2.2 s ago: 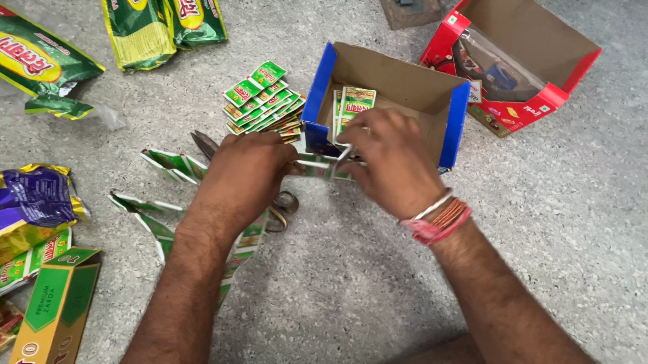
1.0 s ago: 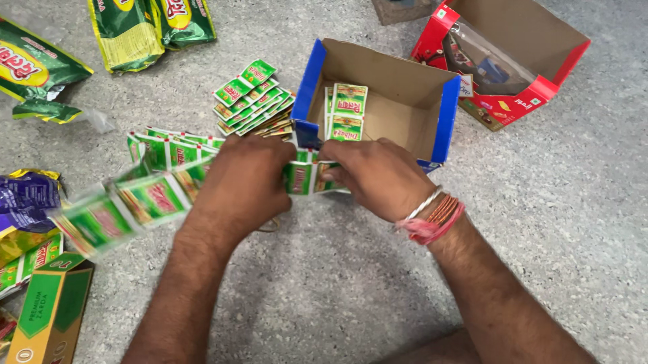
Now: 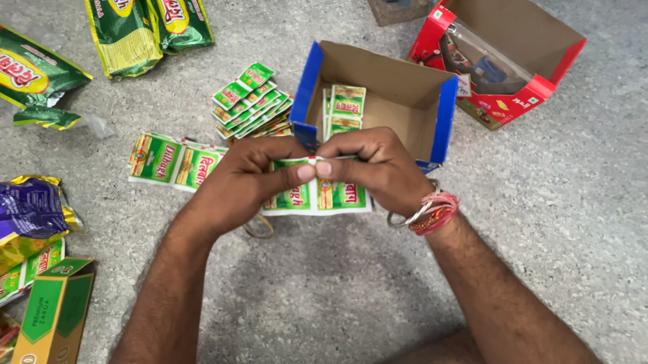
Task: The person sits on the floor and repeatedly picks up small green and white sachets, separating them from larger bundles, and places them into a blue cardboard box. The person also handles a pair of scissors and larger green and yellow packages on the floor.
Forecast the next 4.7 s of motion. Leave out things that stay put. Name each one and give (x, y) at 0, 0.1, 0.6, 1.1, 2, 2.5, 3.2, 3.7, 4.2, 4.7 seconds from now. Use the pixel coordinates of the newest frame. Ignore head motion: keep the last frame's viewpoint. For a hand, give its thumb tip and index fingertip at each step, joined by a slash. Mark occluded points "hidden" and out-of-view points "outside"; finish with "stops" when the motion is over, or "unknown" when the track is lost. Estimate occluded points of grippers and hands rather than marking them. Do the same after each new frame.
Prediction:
long green and white sachet strip: (211, 170) (209, 170) (208, 172) (201, 177) (201, 177) (200, 178) (185, 175) (249, 146) (196, 175) (197, 175)
pair of green and white sachets: (342, 188) (343, 187) (340, 186) (342, 196) (342, 187) (338, 191) (340, 180) (388, 130) (357, 115) (358, 115)
left hand: (315, 172)/(306, 182) (313, 170)/(311, 178) (313, 167)/(313, 170) (313, 206)/(318, 195) (310, 183)/(304, 180) (292, 205)/(286, 194) (291, 189)/(284, 186) (271, 162)/(256, 126) (296, 175)/(298, 140) (281, 178)/(292, 123)
right hand: (321, 168)/(316, 171) (323, 165)/(317, 170) (321, 164)/(317, 169) (320, 193)/(325, 190) (323, 186)/(320, 184) (315, 196)/(318, 184) (316, 193)/(315, 184) (374, 107)/(368, 95) (368, 136)/(363, 102) (311, 163)/(300, 131)

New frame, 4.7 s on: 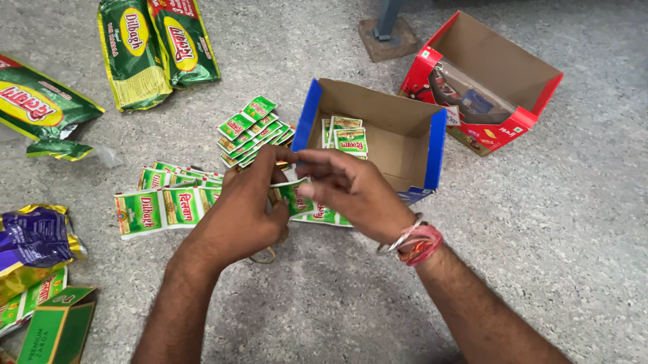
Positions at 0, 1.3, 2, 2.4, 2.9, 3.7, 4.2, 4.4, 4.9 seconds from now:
long green and white sachet strip: (202, 205) (219, 200) (217, 201) (218, 204) (214, 205) (279, 202) (207, 206) (209, 200) (286, 188)
pair of green and white sachets: hidden (336, 226) (340, 218) (340, 212) (340, 225) (335, 214) (326, 225) (329, 223) (346, 211)
left hand: (281, 206)/(291, 156) (307, 201)/(304, 211) (309, 190)/(305, 201) (310, 199)/(305, 202) (314, 224)/(318, 202) (307, 209)/(295, 204) (294, 226)/(298, 205) (298, 220)/(293, 206) (302, 204)/(293, 191)
right hand: (308, 192)/(298, 162) (313, 206)/(317, 216) (319, 193)/(318, 200) (316, 198)/(323, 200) (318, 231)/(325, 222) (317, 209)/(316, 212) (314, 242)/(327, 225) (315, 235)/(326, 225) (329, 218)/(328, 213)

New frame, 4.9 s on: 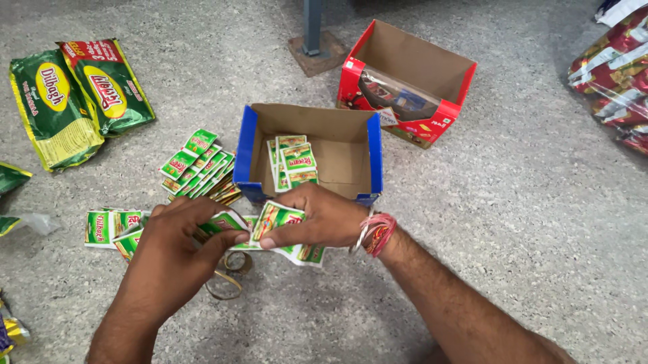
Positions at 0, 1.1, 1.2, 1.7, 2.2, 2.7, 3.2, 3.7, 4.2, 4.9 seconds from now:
long green and white sachet strip: (221, 224) (222, 221) (220, 221) (202, 216) (227, 224) (232, 218) (239, 240) (227, 260) (217, 270) (209, 272)
pair of green and white sachets: (290, 234) (299, 216) (299, 216) (314, 161) (297, 161) stops
pair of green and white sachets: hidden hidden hidden hidden hidden hidden hidden hidden (278, 253) (262, 258)
left hand: (240, 237)/(230, 225) (244, 236)/(226, 211) (243, 237)/(226, 212) (216, 228)/(204, 207) (220, 241)/(230, 191) (239, 235)/(225, 202) (237, 255)/(230, 229) (236, 273)/(233, 249) (231, 263)/(230, 254) (235, 257)/(242, 252)
right hand: (266, 246)/(269, 240) (284, 228)/(296, 207) (285, 227)/(296, 208) (312, 155)/(312, 120) (300, 154)/(321, 112) (246, 215)/(243, 201) (254, 236)/(251, 219) (243, 260)/(246, 242) (250, 261)/(262, 242) (233, 264)/(253, 249)

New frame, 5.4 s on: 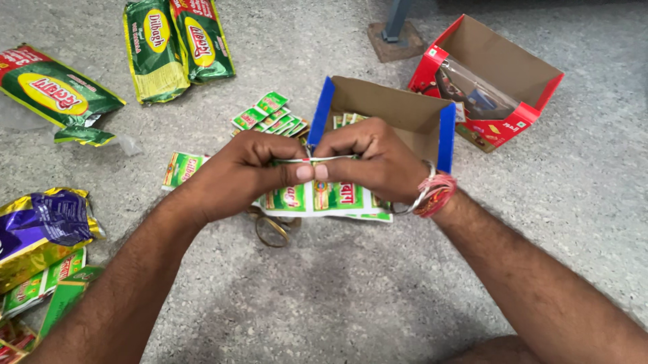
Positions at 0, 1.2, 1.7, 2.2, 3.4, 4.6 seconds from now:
pair of green and white sachets: (342, 192) (336, 192) (336, 194) (337, 197) (340, 196) (368, 147)
left hand: (309, 176)/(306, 187) (307, 197)/(294, 192) (300, 212)/(301, 180) (303, 213)/(292, 198) (300, 212)/(272, 197) (284, 191)/(293, 147)
right hand: (318, 174)/(323, 180) (311, 194)/(307, 192) (314, 194)/(312, 188) (312, 210)/(320, 203) (312, 205)/(311, 200) (374, 100)/(406, 78)

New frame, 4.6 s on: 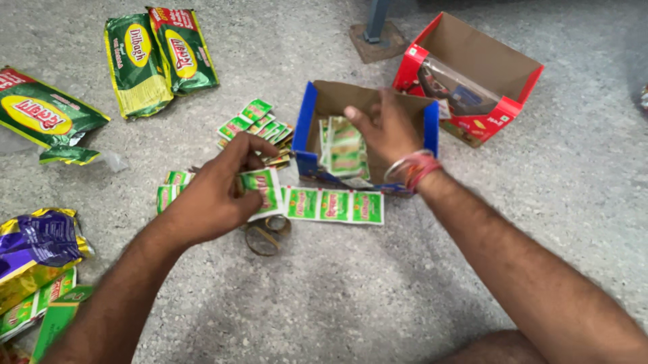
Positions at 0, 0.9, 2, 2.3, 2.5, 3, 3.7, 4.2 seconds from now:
long green and white sachet strip: (259, 192) (319, 177) (297, 199) (277, 221) (278, 221) (272, 204) (279, 199) (280, 192)
pair of green and white sachets: (346, 152) (353, 133) stops
short green and white sachet strip: hidden hidden hidden (340, 217) (340, 215) (328, 201) (332, 195) (331, 191)
left hand: (261, 200)/(268, 156) (306, 195)/(305, 172) (302, 213)/(308, 181) (299, 225)/(292, 212) (310, 219)/(323, 203) (296, 199)/(300, 197) (300, 192)/(298, 195) (303, 188)/(307, 186)
right hand: (345, 106)/(375, 84) (366, 178)/(358, 139) (317, 199)/(324, 179) (317, 225)/(313, 203) (315, 212)/(311, 194) (306, 191)/(296, 191) (312, 184)/(304, 188) (307, 180)/(304, 185)

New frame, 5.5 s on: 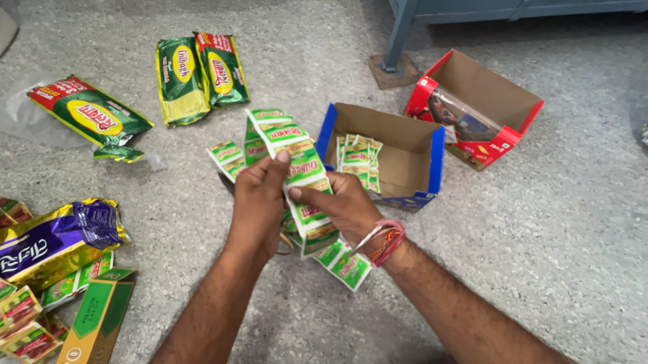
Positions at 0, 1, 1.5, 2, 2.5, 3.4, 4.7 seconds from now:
long green and white sachet strip: (289, 147) (288, 138) (264, 140) (259, 147) (260, 154) (277, 160) (279, 167)
short green and white sachet strip: (314, 217) (322, 212) (315, 213) (309, 213) (363, 171) (364, 156) (379, 146)
left hand: (283, 153)/(302, 161) (292, 152)/(304, 160) (272, 147)/(290, 143) (256, 142)/(269, 141) (263, 156)/(269, 146) (290, 172)/(273, 141) (297, 174)/(281, 148)
right hand: (295, 192)/(288, 187) (303, 189)/(294, 192) (297, 182)/(283, 183) (294, 201)/(282, 207) (369, 145)/(366, 122) (360, 153)/(362, 140) (380, 132)/(378, 119)

